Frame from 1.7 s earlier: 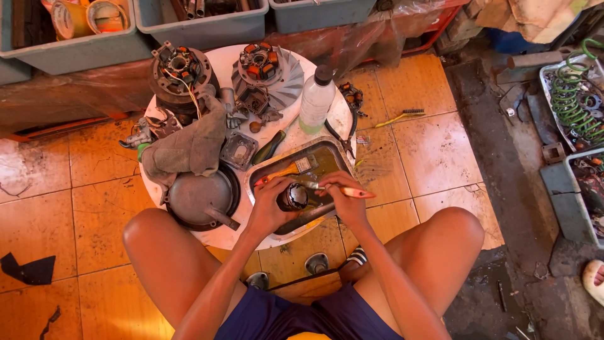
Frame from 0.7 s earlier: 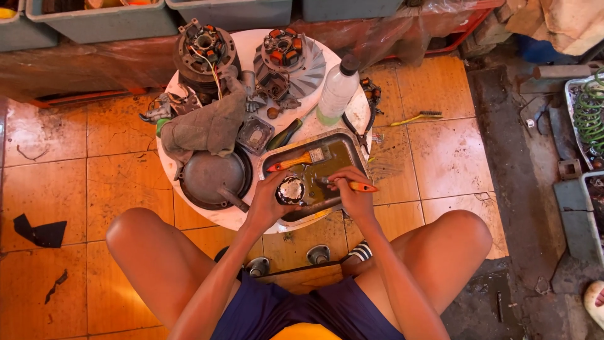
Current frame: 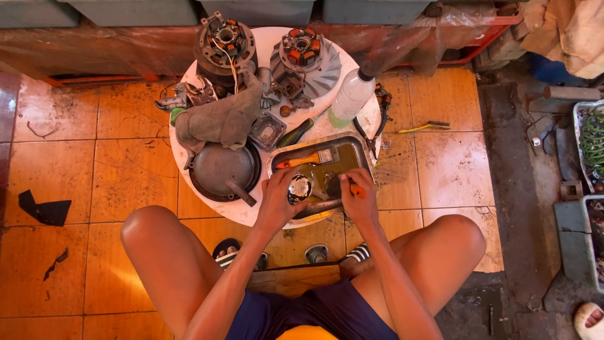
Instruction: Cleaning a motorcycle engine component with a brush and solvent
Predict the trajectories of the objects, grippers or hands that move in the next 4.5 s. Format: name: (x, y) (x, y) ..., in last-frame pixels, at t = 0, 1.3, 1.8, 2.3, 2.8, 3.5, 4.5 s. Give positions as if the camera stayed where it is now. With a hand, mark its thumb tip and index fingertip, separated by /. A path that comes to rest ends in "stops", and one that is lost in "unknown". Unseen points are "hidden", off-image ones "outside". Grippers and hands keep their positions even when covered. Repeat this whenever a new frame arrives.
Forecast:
orange-handled paintbrush with red tip: (350, 187) (334, 198) (326, 201) (327, 200) (336, 197) (350, 191) (352, 194)
right hand: (344, 174)/(340, 178) (317, 183)/(311, 193) (309, 188)/(305, 196) (311, 187)/(305, 197) (324, 182)/(315, 195) (347, 176)/(331, 189) (347, 181)/(337, 185)

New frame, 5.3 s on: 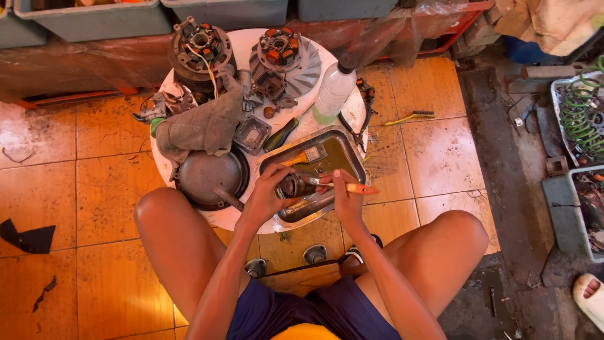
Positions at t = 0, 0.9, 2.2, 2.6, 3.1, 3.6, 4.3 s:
orange-handled paintbrush with red tip: (343, 187) (349, 175) (347, 171) (352, 172) (349, 181) (348, 183) (343, 187)
left hand: (296, 201)/(295, 172) (297, 210)/(306, 183) (294, 208)/(310, 190) (295, 208)/(312, 192) (301, 200)/(300, 172) (304, 199)/(301, 171) (302, 188)/(297, 161)
right hand: (338, 172)/(320, 185) (348, 160)/(331, 176) (342, 159)/(329, 178) (349, 159)/(338, 176) (346, 168)/(331, 182) (344, 169)/(328, 180) (333, 173)/(321, 186)

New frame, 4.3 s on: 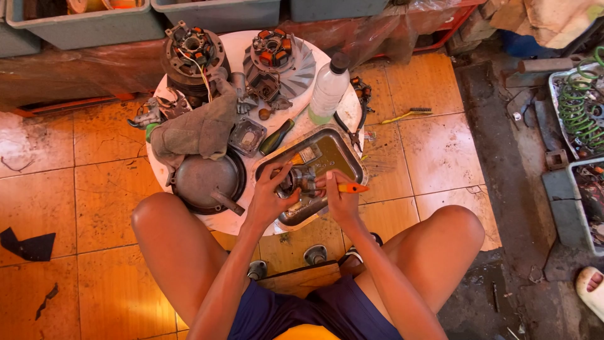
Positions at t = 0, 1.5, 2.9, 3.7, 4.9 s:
orange-handled paintbrush with red tip: (339, 187) (345, 184) (335, 187) (339, 191) (350, 180)
left hand: (298, 189)/(292, 162) (299, 185)/(289, 159) (296, 179)/(281, 161) (296, 175)/(282, 160) (300, 183)/(283, 160)
right hand: (329, 172)/(318, 187) (330, 166)/(322, 182) (318, 172)/(314, 184) (325, 174)/(313, 190) (343, 162)/(331, 175)

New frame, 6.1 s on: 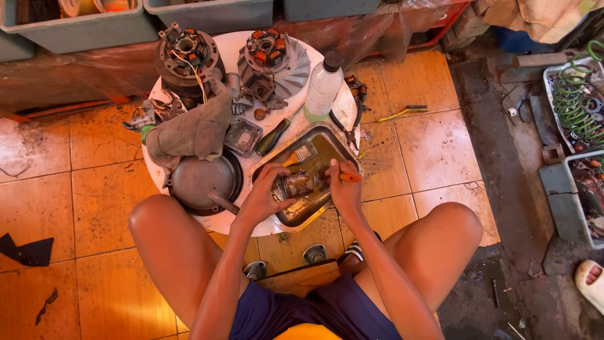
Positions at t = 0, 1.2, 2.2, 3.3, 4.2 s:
orange-handled paintbrush with red tip: (343, 176) (361, 191) (347, 191) (330, 197) (336, 189)
rectangular metal tray: (304, 176) (300, 175) (287, 183) stops
right hand: (336, 160)/(330, 175) (364, 171)/(353, 166) (346, 170)/(337, 164) (313, 182)/(306, 197) (326, 173)/(314, 189)

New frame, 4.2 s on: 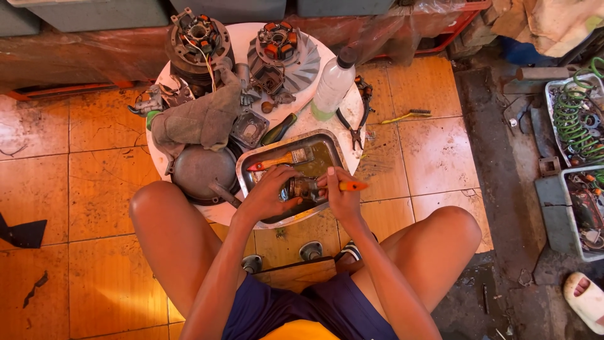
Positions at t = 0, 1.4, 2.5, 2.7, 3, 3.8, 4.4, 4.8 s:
right hand: (332, 170)/(320, 185) (338, 162)/(331, 173) (335, 166)/(333, 179) (340, 164)/(327, 177) (317, 180)/(310, 193) (329, 171)/(316, 188) (337, 167)/(326, 172) (331, 167)/(319, 181)

